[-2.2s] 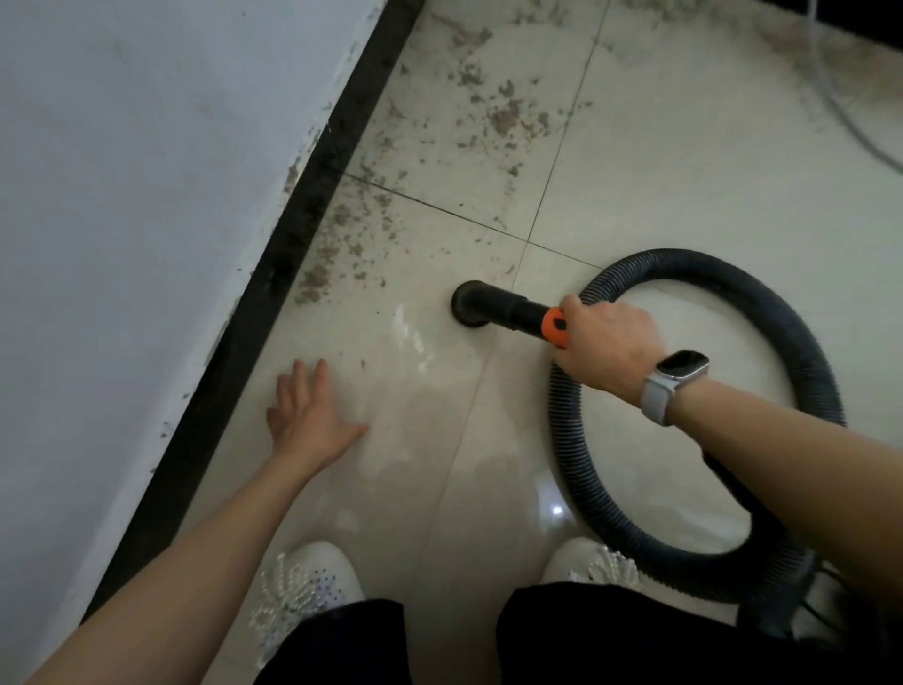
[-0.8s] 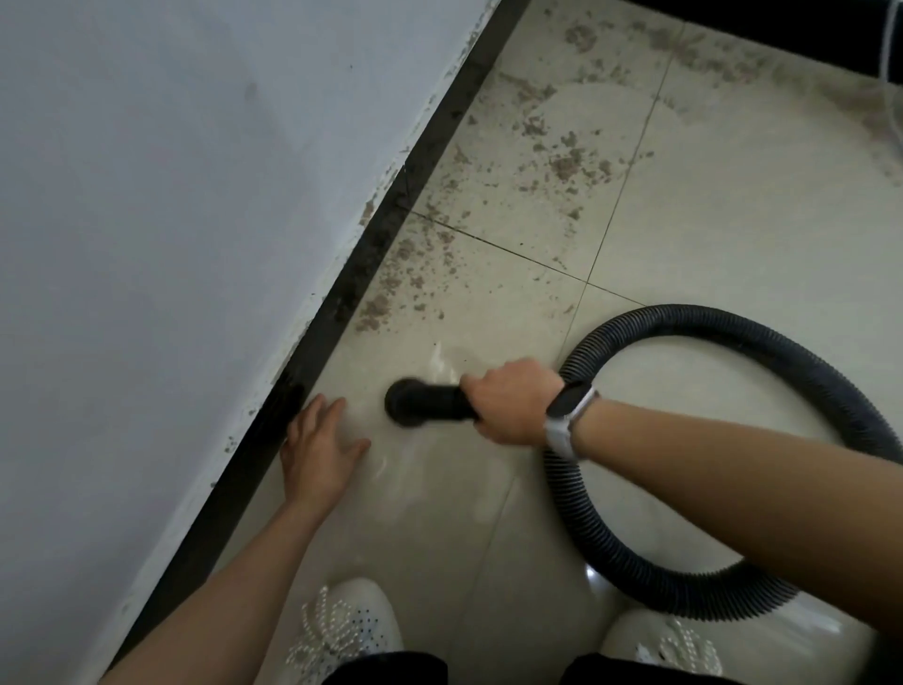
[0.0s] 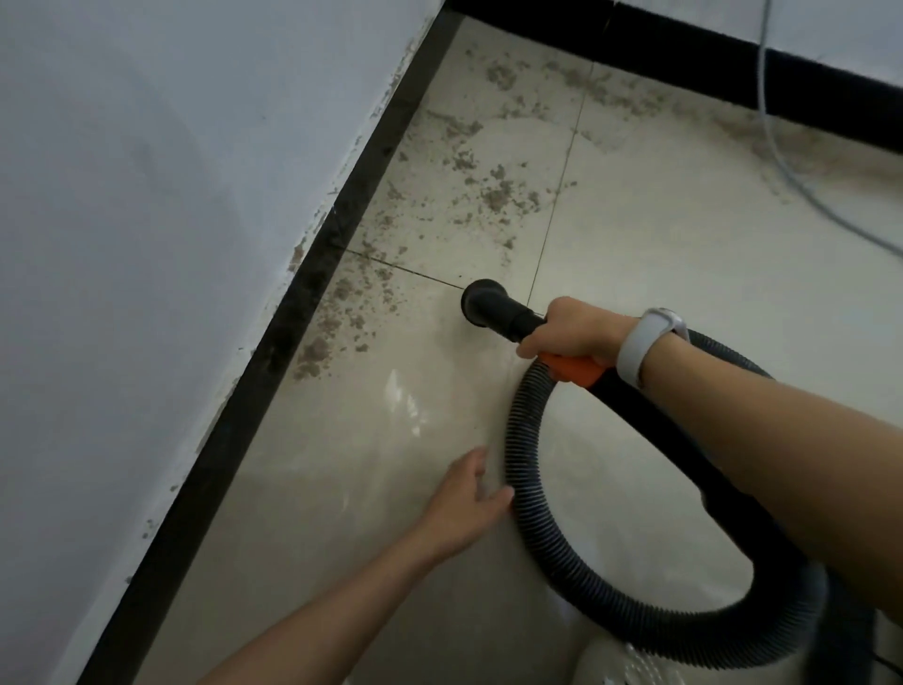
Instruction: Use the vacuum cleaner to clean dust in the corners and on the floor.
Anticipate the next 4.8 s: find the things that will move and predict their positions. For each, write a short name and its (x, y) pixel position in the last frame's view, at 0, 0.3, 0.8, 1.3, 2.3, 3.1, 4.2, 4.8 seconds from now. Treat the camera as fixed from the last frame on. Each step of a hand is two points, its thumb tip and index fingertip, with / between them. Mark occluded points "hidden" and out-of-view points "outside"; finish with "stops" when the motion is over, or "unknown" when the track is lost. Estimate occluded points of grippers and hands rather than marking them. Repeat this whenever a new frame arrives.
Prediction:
black and orange vacuum wand with hose: (569, 359) (644, 315) (629, 292) (629, 245) (555, 437) (483, 395) (395, 477) (412, 386)
left hand: (514, 485)/(487, 445) (597, 458)/(573, 415) (549, 383)/(549, 371) (553, 447)/(551, 419) (457, 467)/(474, 393) (454, 443)/(447, 424) (343, 466)/(276, 419) (337, 477)/(270, 433)
right hand: (518, 349)/(537, 343) (609, 284)/(621, 278) (595, 261)/(609, 267) (596, 202)/(611, 221) (553, 460)/(532, 430) (484, 391)/(472, 373) (380, 473)/(370, 445) (399, 383)/(397, 366)

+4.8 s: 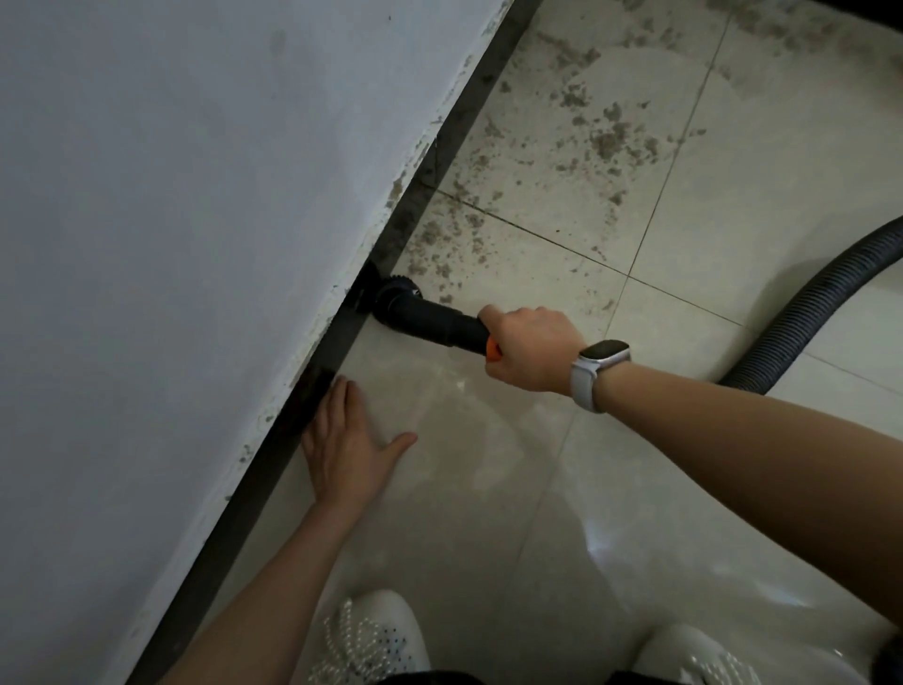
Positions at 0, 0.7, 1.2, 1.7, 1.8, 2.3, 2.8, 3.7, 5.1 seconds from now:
black and orange vacuum wand with hose: (501, 347) (499, 412) (589, 453) (677, 471) (706, 480) (755, 408) (762, 407) (673, 261) (523, 284)
left hand: (411, 429)/(348, 377) (394, 450)/(341, 404) (417, 447)/(362, 391) (486, 444)/(453, 370) (506, 447)/(477, 371) (564, 433)/(540, 352) (566, 435)/(545, 354) (599, 159)/(567, 194) (489, 261)/(479, 286)
right hand: (488, 343)/(487, 325) (483, 414)/(475, 392) (569, 456)/(557, 436) (657, 474)/(641, 452) (686, 484)/(668, 462) (736, 412)/(737, 384) (729, 413)/(741, 379) (684, 311)/(706, 280) (583, 288)/(580, 268)

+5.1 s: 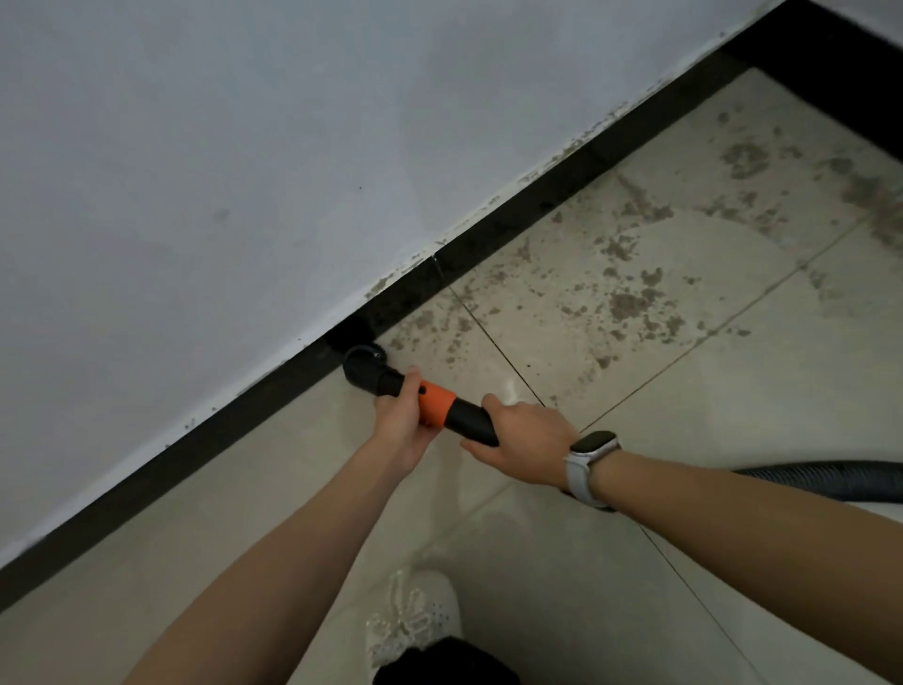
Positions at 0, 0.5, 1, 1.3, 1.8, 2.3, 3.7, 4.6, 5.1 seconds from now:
black and orange vacuum wand with hose: (432, 404) (514, 358) (446, 429) (482, 444) (481, 421) (523, 379) (500, 453) (644, 570) (587, 506)
left hand: (417, 372)/(418, 384) (497, 326)/(469, 340) (421, 395)/(401, 401) (458, 409)/(435, 416) (460, 385)/(436, 393) (511, 343)/(490, 348) (490, 409)/(475, 408) (606, 499)/(597, 513) (557, 446)/(539, 455)
right hand: (460, 436)/(484, 415) (530, 397)/(559, 386) (468, 467)/(494, 442) (499, 484)/(528, 463) (500, 466)/(533, 453) (527, 425)/(562, 424) (500, 473)/(521, 460) (627, 597)/(659, 577) (575, 534)/(609, 520)

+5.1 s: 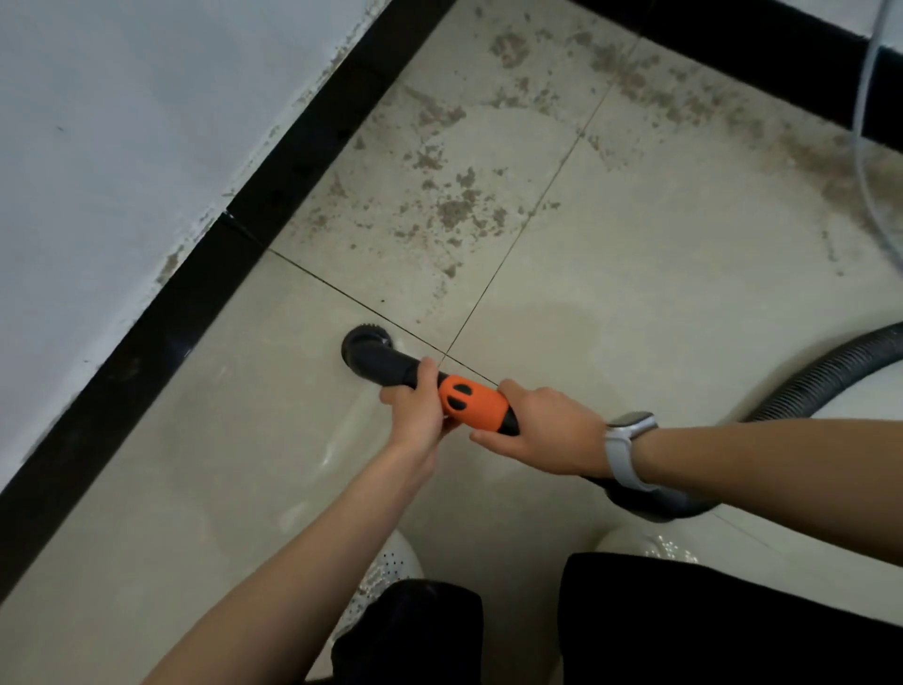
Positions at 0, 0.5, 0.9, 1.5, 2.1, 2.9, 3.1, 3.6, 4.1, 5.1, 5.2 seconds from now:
black and orange vacuum wand with hose: (474, 403) (415, 380) (392, 354) (394, 347) (543, 380) (501, 362) (524, 315) (550, 245) (476, 321) (541, 196) (528, 206)
left hand: (429, 360)/(419, 379) (369, 339)/(361, 357) (347, 314)/(343, 333) (358, 303)/(361, 315) (500, 332)/(502, 347) (459, 320)/(445, 339) (488, 269)/(480, 285) (524, 197)/(503, 220) (429, 276)/(417, 301) (489, 188)/(470, 222) (478, 190)/(465, 227)
right hand: (468, 429)/(495, 406) (408, 404)/(439, 382) (380, 375)/(415, 358) (379, 369)/(416, 358) (532, 399)/(558, 384) (494, 378)/(525, 367) (512, 329)/(542, 326) (536, 259)/(569, 266) (468, 335)/(493, 323) (533, 213)/(563, 212) (520, 225)/(549, 219)

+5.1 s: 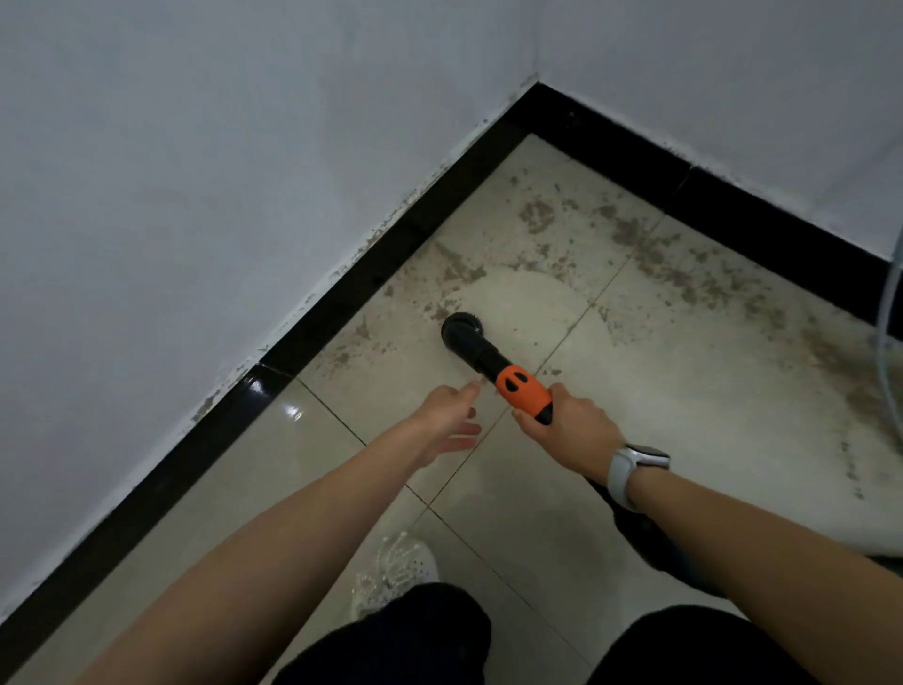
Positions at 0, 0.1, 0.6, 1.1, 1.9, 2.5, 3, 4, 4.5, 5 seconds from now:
black and orange vacuum wand with hose: (523, 391) (509, 400) (416, 430) (485, 393) (403, 431) (399, 399) (423, 374) (499, 289) (526, 247) (545, 204)
left hand: (476, 379)/(463, 392) (468, 376)/(460, 394) (389, 399)/(385, 415) (454, 360)/(441, 375) (371, 399)/(369, 414) (370, 370)/(370, 383) (394, 344)/(388, 358) (479, 258)/(478, 273) (516, 212)/(506, 228) (545, 170)/(537, 191)
right hand: (513, 408)/(544, 407) (498, 419)/(529, 415) (402, 444)/(429, 429) (468, 406)/(495, 399) (392, 445)/(420, 427) (387, 413)/(415, 397) (409, 390)/(438, 378) (483, 302)/(509, 304) (510, 253)/(535, 261) (528, 213)/(551, 222)

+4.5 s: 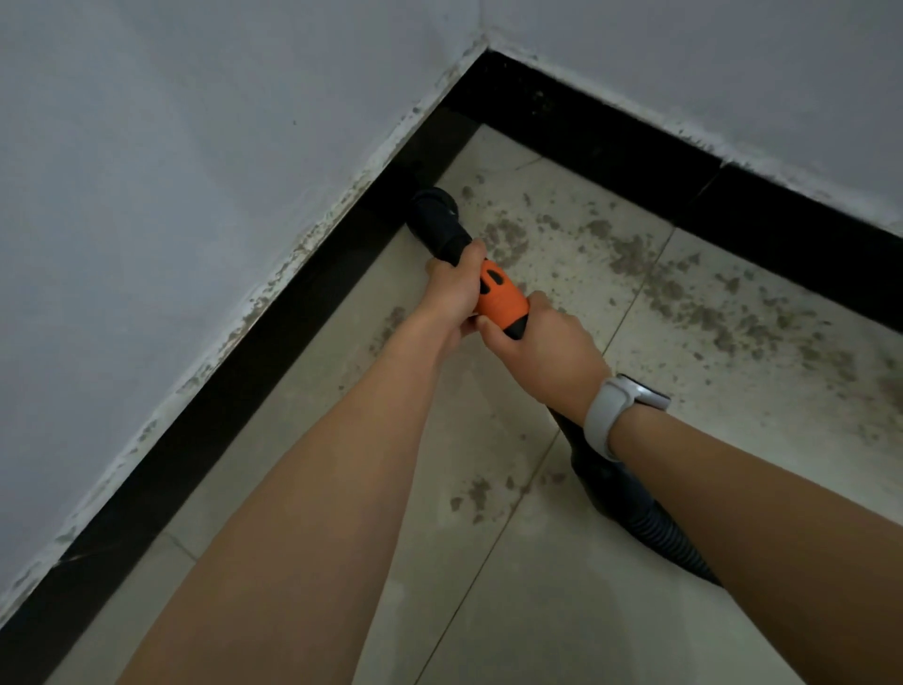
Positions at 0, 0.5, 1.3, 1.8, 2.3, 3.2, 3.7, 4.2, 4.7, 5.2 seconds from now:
black and orange vacuum wand with hose: (498, 295) (517, 228) (412, 493) (392, 544) (468, 464) (578, 286) (543, 187) (490, 278) (432, 507) (597, 369)
left hand: (478, 244)/(464, 263) (513, 177)/(502, 206) (363, 431)/(356, 440) (332, 488)/(339, 492) (414, 399)/(412, 416) (426, 406)/(363, 363) (419, 431)/(341, 382) (421, 434)/(343, 380) (351, 516)/(282, 461) (420, 523)/(370, 435)
right hand: (476, 314)/(513, 318) (496, 246)/(531, 256) (384, 546)/(431, 520) (371, 602)/(420, 564) (456, 505)/(503, 498) (563, 302)/(586, 333) (531, 199)/(547, 244) (478, 292)/(503, 333) (426, 544)/(470, 539) (591, 393)/(627, 416)

